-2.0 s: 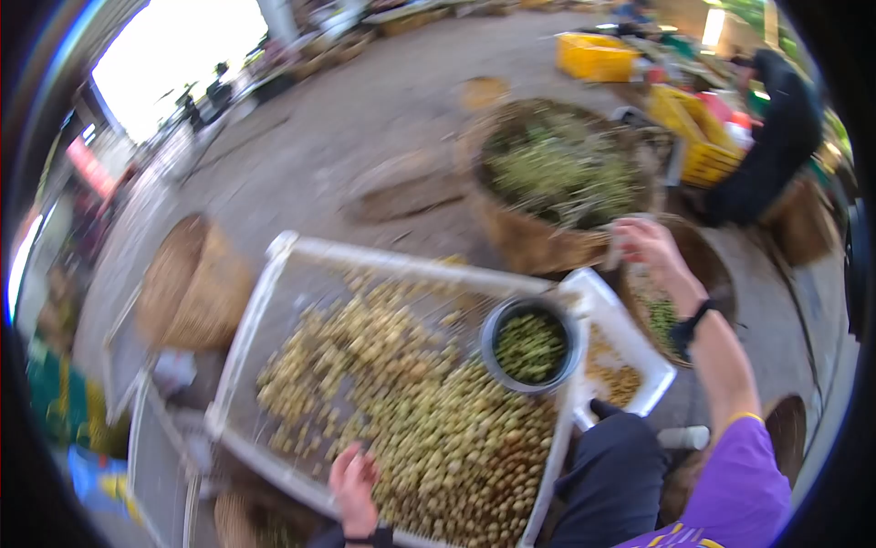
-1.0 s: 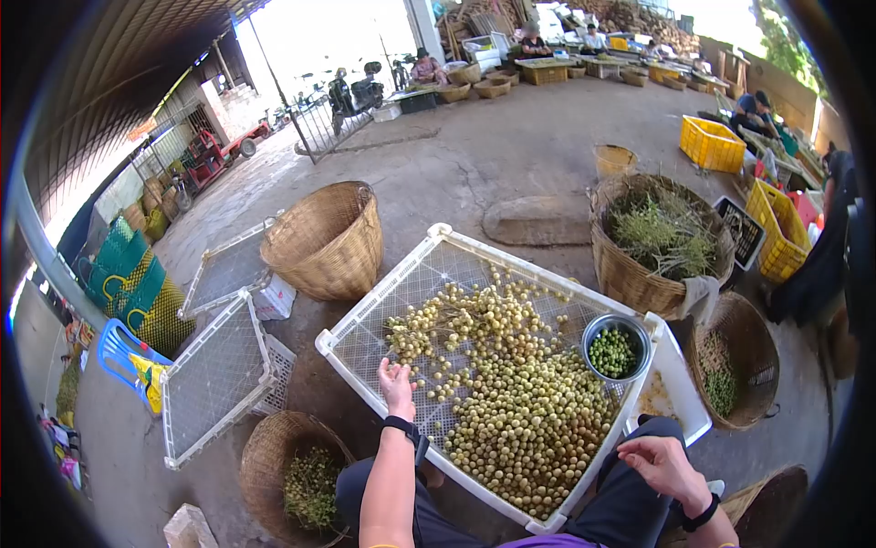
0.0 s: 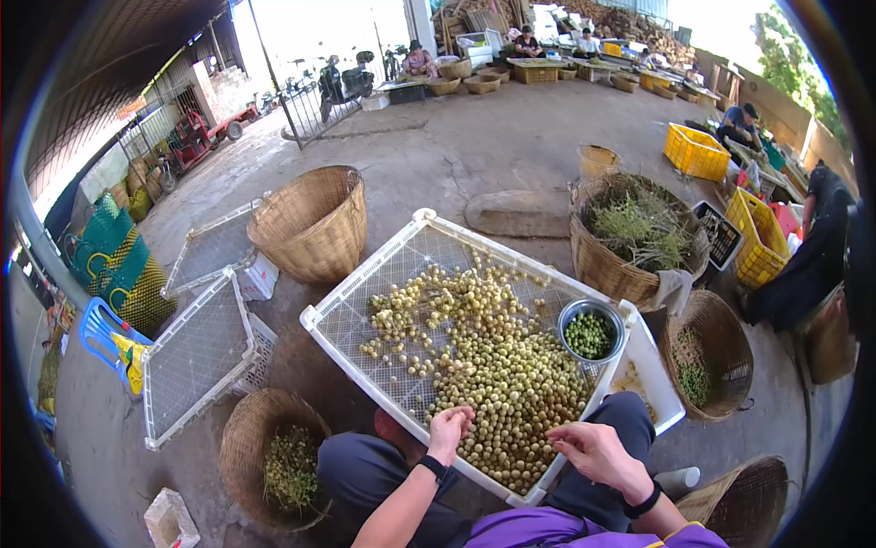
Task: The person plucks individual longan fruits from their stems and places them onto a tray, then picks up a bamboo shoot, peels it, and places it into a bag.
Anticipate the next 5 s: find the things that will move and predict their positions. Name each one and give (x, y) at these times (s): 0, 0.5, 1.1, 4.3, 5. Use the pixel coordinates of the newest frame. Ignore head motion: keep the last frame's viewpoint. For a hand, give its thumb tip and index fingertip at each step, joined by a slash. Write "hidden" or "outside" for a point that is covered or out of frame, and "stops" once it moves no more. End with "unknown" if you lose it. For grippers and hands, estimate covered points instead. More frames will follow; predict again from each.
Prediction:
left hand: (463, 412)/(470, 410) (456, 395)/(452, 389) (450, 386)/(447, 379) unknown
right hand: (562, 445)/(557, 436) (535, 468)/(528, 459) (536, 452)/(530, 444) unknown

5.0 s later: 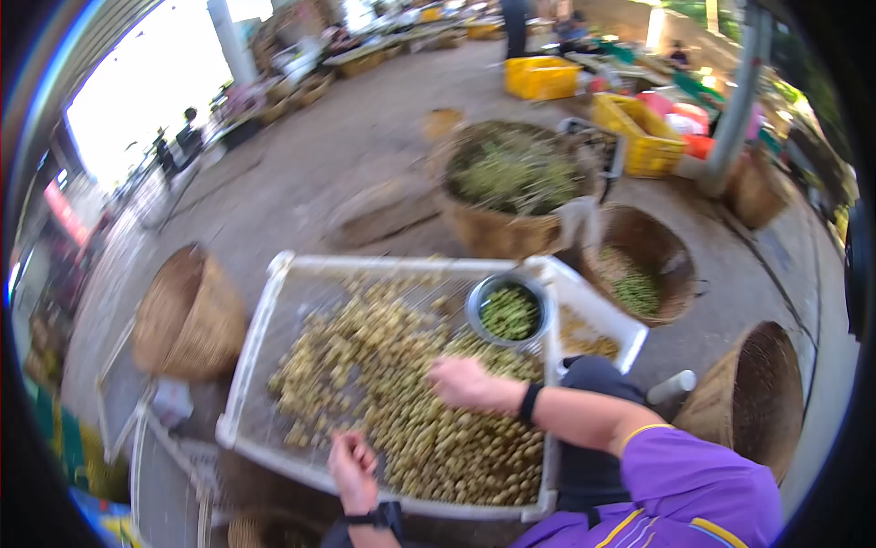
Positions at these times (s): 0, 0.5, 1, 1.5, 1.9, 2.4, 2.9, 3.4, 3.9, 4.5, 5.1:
branched longan fruit cluster: (307, 408) (307, 408) (307, 408) (307, 408) (310, 409) (326, 413) (396, 444) (390, 450) (393, 461) (398, 462) (413, 438)
left hand: (334, 433)/(355, 440) (273, 486)/(291, 497) (283, 470)/(281, 466) (328, 413)/(302, 395) (332, 389)/(323, 377) (299, 420)/(308, 419) (420, 475)/(413, 465) (398, 475)/(396, 469) (393, 487)/(392, 483) (400, 482)/(399, 480) (426, 444)/(421, 437)
right hand: (443, 387)/(437, 386) (444, 404)/(444, 396) (490, 407)/(484, 398) (522, 363)/(518, 357) (517, 372)/(508, 364) (509, 379)/(504, 373) (486, 432)/(480, 429) (464, 453)/(458, 449) (457, 450)/(451, 447) (442, 461)/(447, 459) (449, 475)/(452, 470)

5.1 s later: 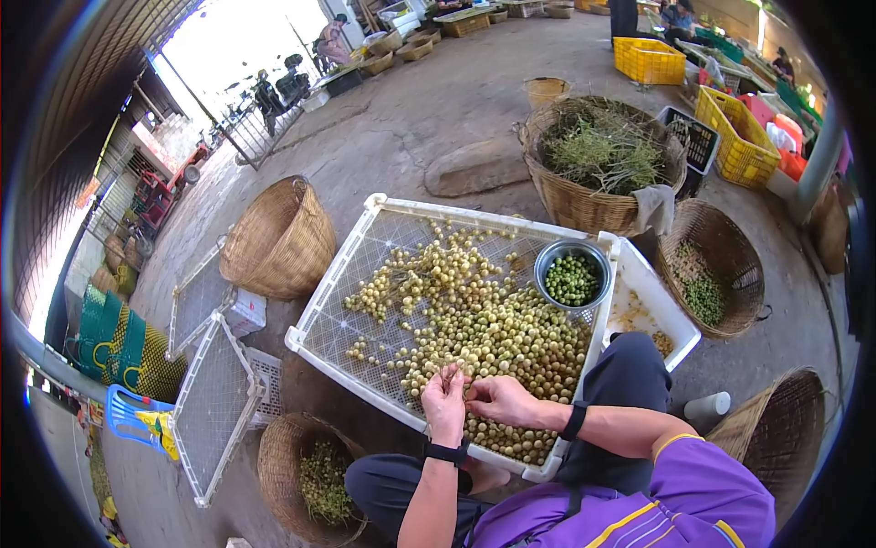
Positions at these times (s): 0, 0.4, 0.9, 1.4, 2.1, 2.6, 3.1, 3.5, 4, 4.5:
branched longan fruit cluster: (453, 370) (450, 371) (455, 372) (448, 371) (450, 369) (453, 370) (454, 367) (429, 375) (433, 389) (420, 398)
left hand: (459, 374)/(458, 367) (460, 383)/(464, 375) (459, 376)/(461, 378) (452, 377)/(455, 377) (458, 373)/(459, 375) (463, 373)/(463, 376) (457, 369)/(458, 369) (440, 381)/(437, 379) (465, 386)/(460, 381) (409, 405)/(432, 406)
right hand: (469, 406)/(474, 403) (477, 373)/(467, 347) (474, 376)/(468, 377) (480, 357)/(470, 359) (476, 369)/(469, 367) (471, 379)/(482, 375) (473, 368)/(474, 373) (478, 387)/(478, 394) (468, 393)/(470, 388) (494, 362)/(494, 356)

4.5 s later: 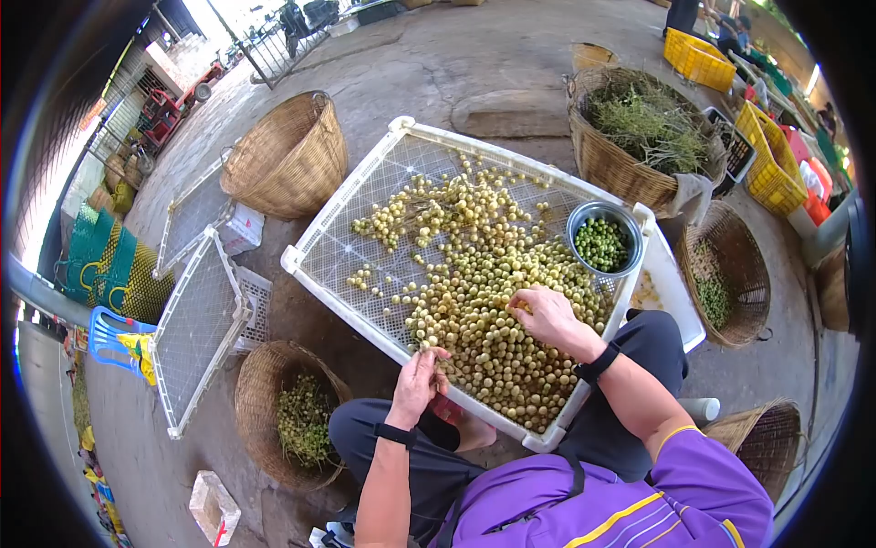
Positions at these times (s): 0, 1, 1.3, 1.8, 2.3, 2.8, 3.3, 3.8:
branched longan fruit cluster: (434, 342) (460, 359) (444, 341) (425, 332) (399, 319) (403, 301) (417, 302) (462, 301)
left hand: (420, 349)/(445, 353) (489, 372)/(488, 391) (461, 349)/(456, 368) (438, 355)/(415, 347) (395, 347)/(384, 342) (422, 304)/(409, 296) (430, 311)/(414, 296) (467, 310)/(458, 299)
right hand: (519, 313)/(518, 307) (492, 368)/(485, 364) (505, 314)/(498, 311) (508, 330)/(511, 329) (509, 323)/(511, 322) unknown

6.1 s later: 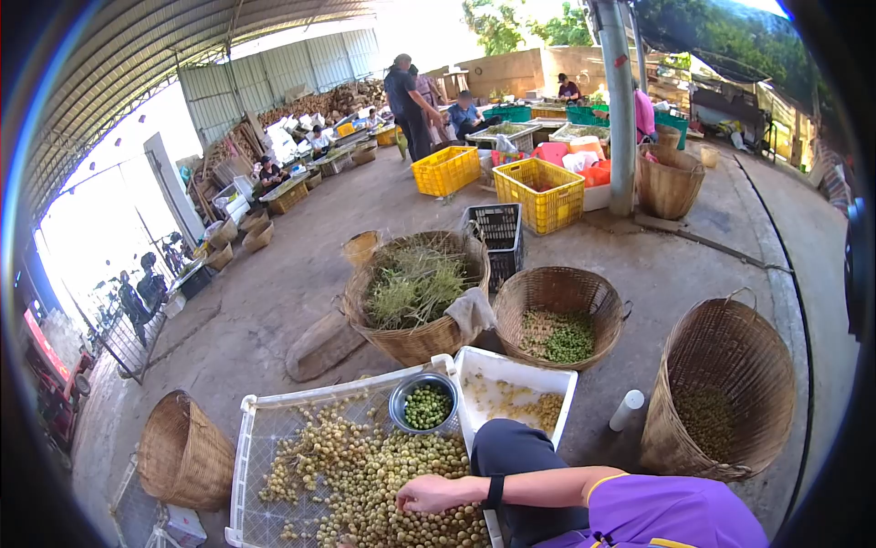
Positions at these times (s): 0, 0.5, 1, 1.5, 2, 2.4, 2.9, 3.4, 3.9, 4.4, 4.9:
branched longan fruit cluster: (349, 534) (325, 527) (367, 517) (371, 512) (366, 517) (376, 513) (378, 511) (379, 510) stops
left hand: outside/(340, 546) (330, 537)/(330, 535) (366, 523)/(372, 524) (371, 519)/(377, 527) (359, 515)/(372, 520) (376, 518)/(385, 520) (371, 516)/(379, 518) unknown
right hand: (406, 505)/(402, 504) (377, 475)/(374, 476) (376, 493)/(366, 492) (375, 497)/(380, 501) (373, 486)/(365, 496) (379, 510)/(377, 511) (387, 506)/(377, 511) unknown

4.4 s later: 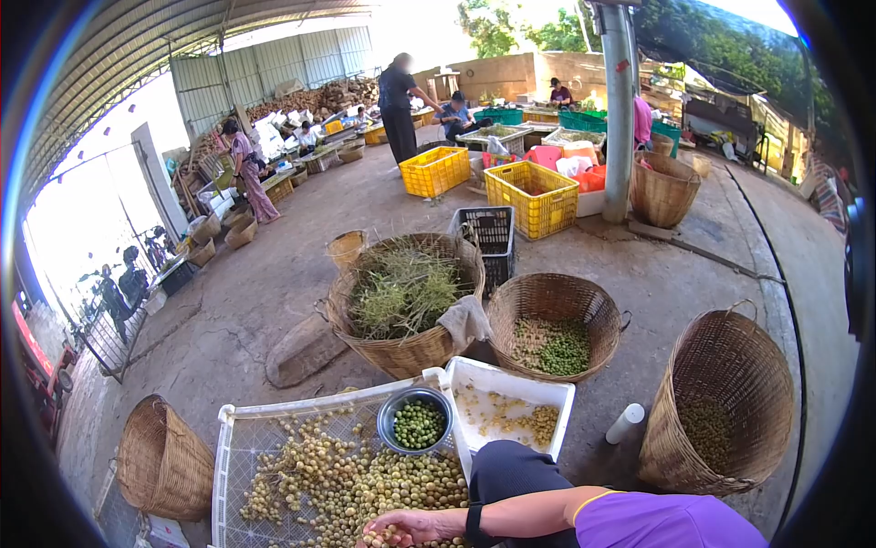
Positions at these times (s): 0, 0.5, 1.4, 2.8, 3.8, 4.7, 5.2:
branched longan fruit cluster: (378, 540) (377, 536) hidden hidden hidden outside outside
right hand: (369, 525)/(371, 537) (369, 517)/(364, 524) (371, 543)/(365, 542) unknown

